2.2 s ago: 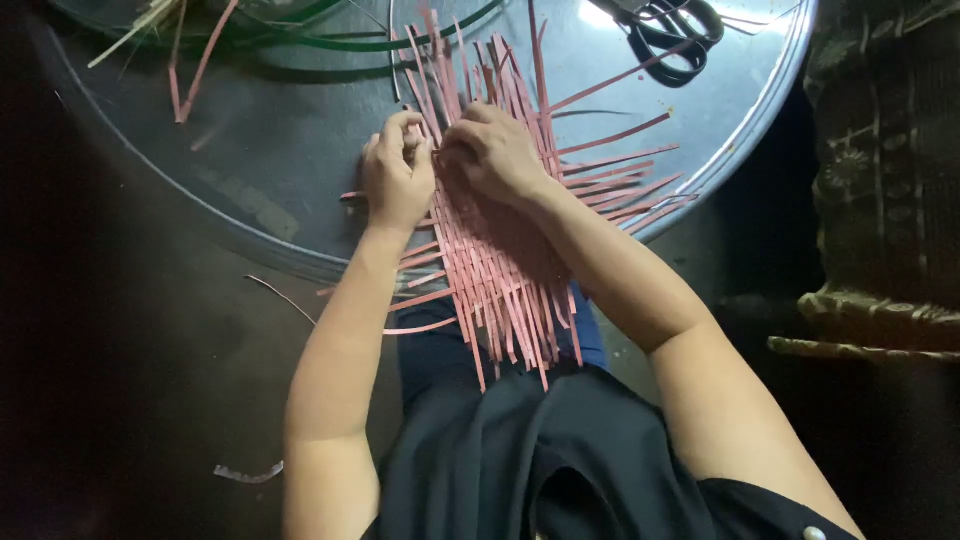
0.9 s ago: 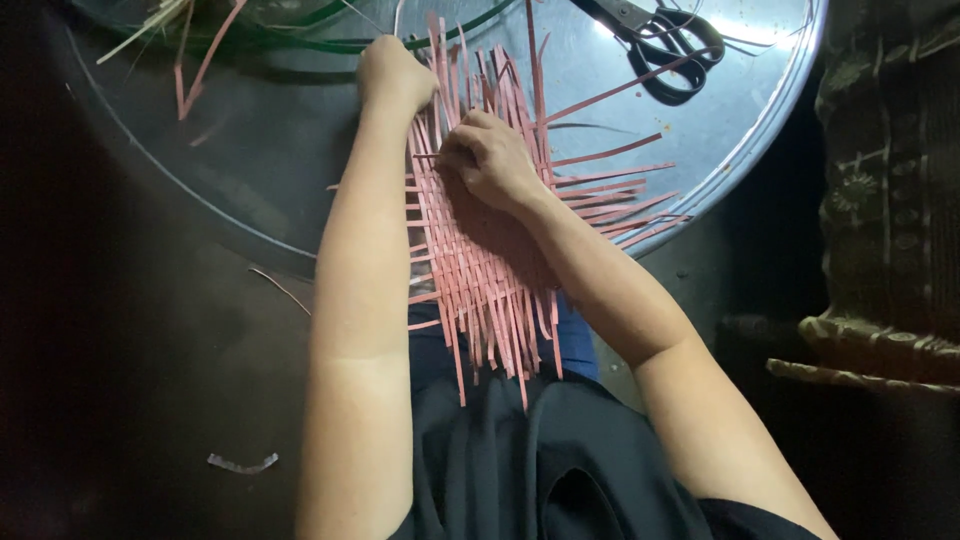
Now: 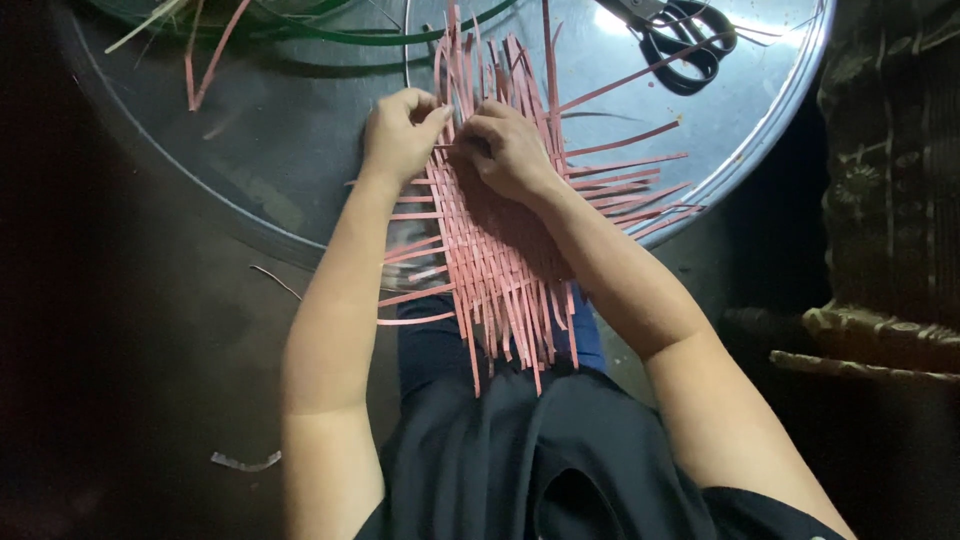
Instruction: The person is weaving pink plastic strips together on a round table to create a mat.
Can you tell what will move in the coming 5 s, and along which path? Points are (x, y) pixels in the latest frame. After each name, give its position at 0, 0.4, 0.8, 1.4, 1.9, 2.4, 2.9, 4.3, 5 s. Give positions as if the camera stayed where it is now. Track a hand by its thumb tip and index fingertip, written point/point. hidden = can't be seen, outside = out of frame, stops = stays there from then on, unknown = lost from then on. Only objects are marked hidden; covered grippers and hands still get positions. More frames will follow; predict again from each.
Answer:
left hand: (447, 107)/(441, 120) (428, 116)/(432, 140) (406, 124)/(408, 156) (424, 126)/(429, 128) (422, 120)/(428, 120) (429, 120)/(429, 105) (420, 130)/(405, 129) (410, 142)/(428, 139) (413, 133)/(426, 145)

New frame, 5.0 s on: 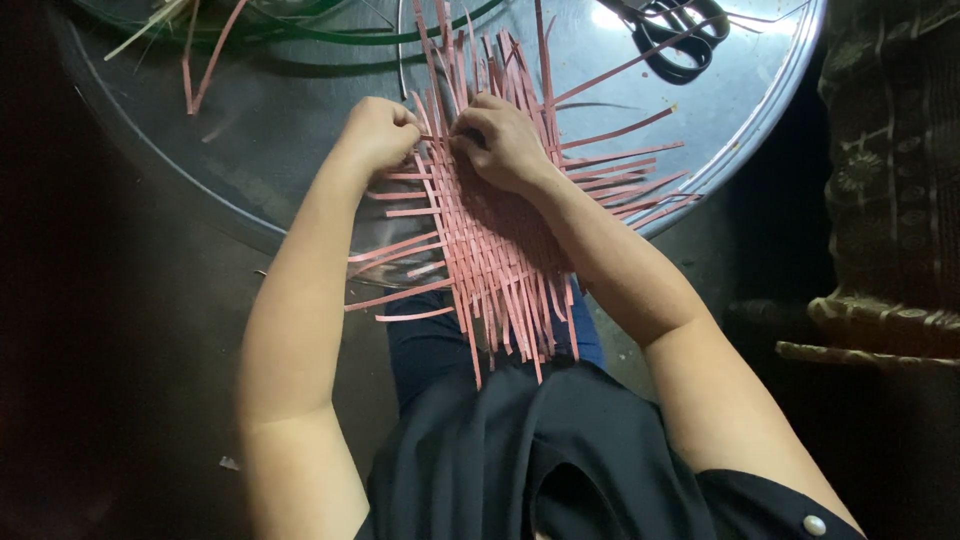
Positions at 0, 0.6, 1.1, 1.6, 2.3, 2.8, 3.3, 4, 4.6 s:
left hand: (410, 131)/(423, 143) (419, 131)/(416, 137) (422, 136)/(421, 140) (426, 151)/(426, 152) (390, 157)/(382, 175) (395, 158)/(381, 175) (470, 173)/(461, 156) (483, 202)/(466, 130) (459, 163)/(464, 134)
right hand: (453, 142)/(458, 135) (454, 141)/(457, 136) (453, 140)/(447, 132) (454, 138)/(448, 134) (441, 148)/(459, 135) (438, 160)/(480, 91) (453, 149)/(482, 102) (468, 183)/(479, 119) (470, 177)/(480, 122)

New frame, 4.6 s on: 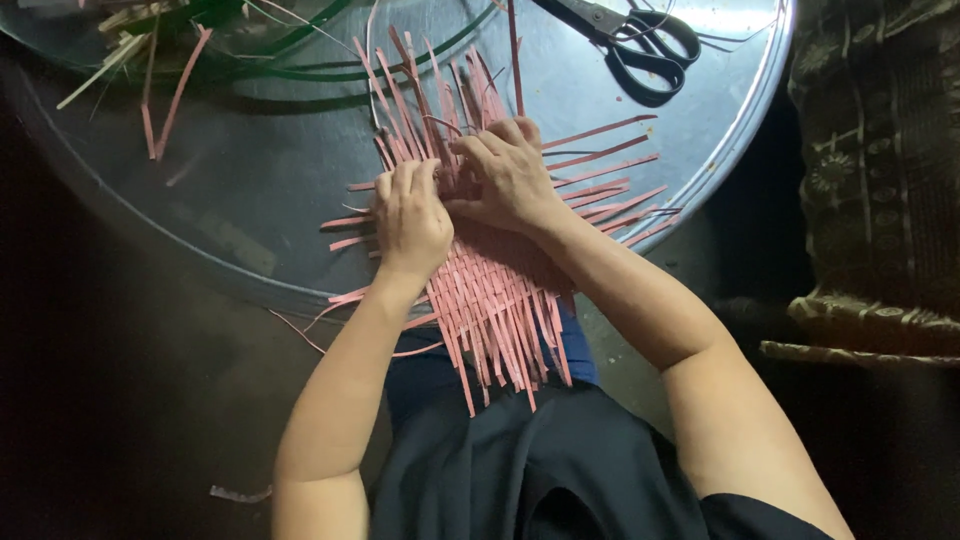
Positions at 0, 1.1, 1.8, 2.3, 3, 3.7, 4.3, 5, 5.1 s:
left hand: (435, 195)/(439, 165) (388, 224)/(384, 210) (418, 244)/(401, 229) (420, 242)/(396, 221) (386, 178)/(390, 176) (339, 182)/(349, 189) (450, 184)/(438, 158) (442, 169)/(430, 159) (441, 165)/(430, 159)
right hand: (447, 208)/(454, 153) (467, 277)/(489, 167) (476, 298)/(457, 204) (474, 295)/(457, 206) (416, 227)/(423, 163) (414, 224)/(423, 158) (471, 165)/(475, 135) (465, 168)/(464, 125) (462, 170)/(466, 126)

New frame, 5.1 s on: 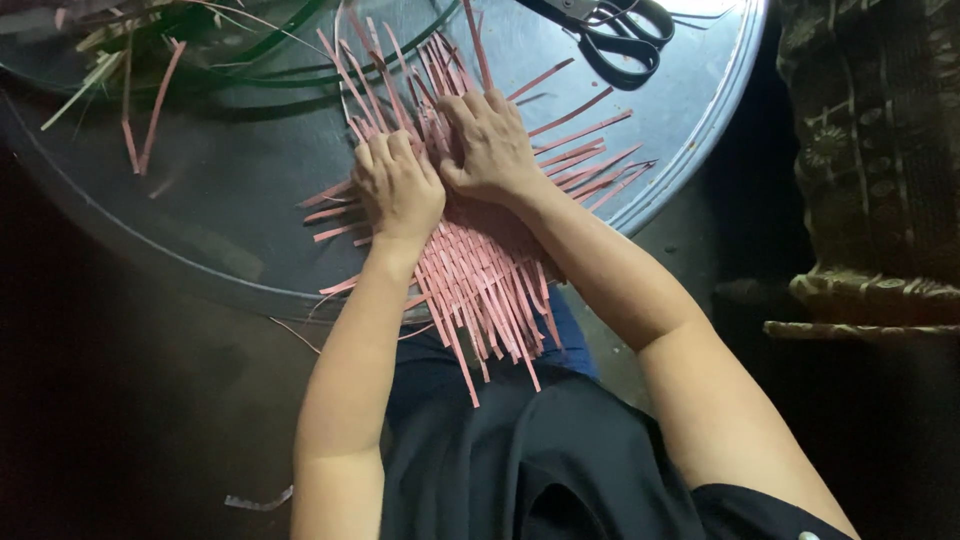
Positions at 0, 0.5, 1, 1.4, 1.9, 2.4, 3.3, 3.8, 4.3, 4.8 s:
left hand: (420, 149)/(409, 143) (414, 154)/(409, 148) (408, 160)/(406, 150) (390, 158)/(398, 155) (356, 146)/(366, 134) (339, 163)/(350, 151) (416, 206)/(388, 179) (410, 207)/(382, 178) (399, 205)/(386, 185) (403, 203)/(381, 172)
right hand: (441, 153)/(441, 108) (444, 159)/(439, 105) (445, 155)/(443, 112) (459, 146)/(448, 116) (494, 99)/(479, 84) (475, 109)/(470, 101) (459, 126)/(462, 118) (411, 194)/(412, 167) (420, 196)/(419, 170) (421, 190)/(418, 150)

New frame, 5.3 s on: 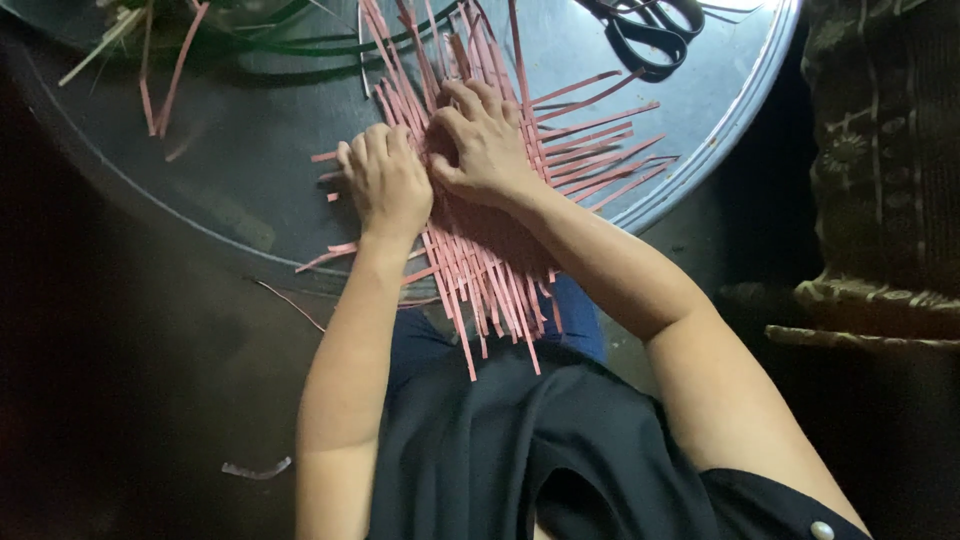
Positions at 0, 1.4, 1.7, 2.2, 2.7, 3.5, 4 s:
left hand: (408, 146)/(406, 142) (451, 142)/(444, 134) (450, 144)/(440, 130) (453, 141)/(438, 127) (439, 149)/(437, 137) (499, 128)/(494, 125) (489, 135)/(479, 126)
right hand: (436, 160)/(438, 124) (466, 151)/(494, 119) (464, 147)/(495, 116) (465, 143)/(494, 114) (547, 110)/(542, 90) (546, 99)/(537, 107) (548, 108)/(542, 102)

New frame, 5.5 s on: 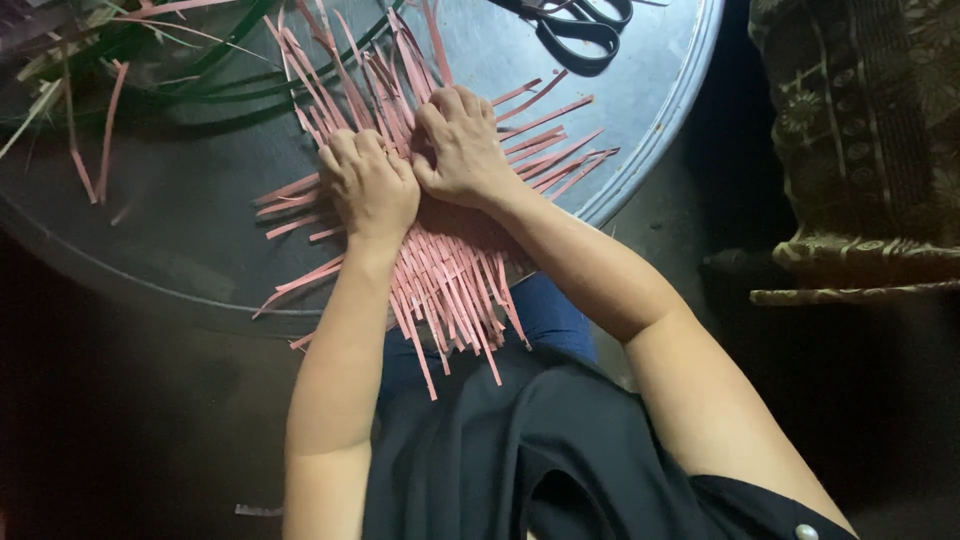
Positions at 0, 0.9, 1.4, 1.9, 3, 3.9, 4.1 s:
left hand: (389, 153)/(379, 148) (388, 148)/(372, 154) (410, 142)/(399, 137) (417, 148)/(397, 142) (407, 145)/(395, 142) (356, 179)/(340, 165) (355, 180)/(345, 173)
right hand: (418, 157)/(425, 127) (429, 147)/(453, 119) (424, 149)/(461, 119) (428, 151)/(451, 125) (430, 148)/(448, 128) (441, 133)/(442, 113) (415, 149)/(412, 134)

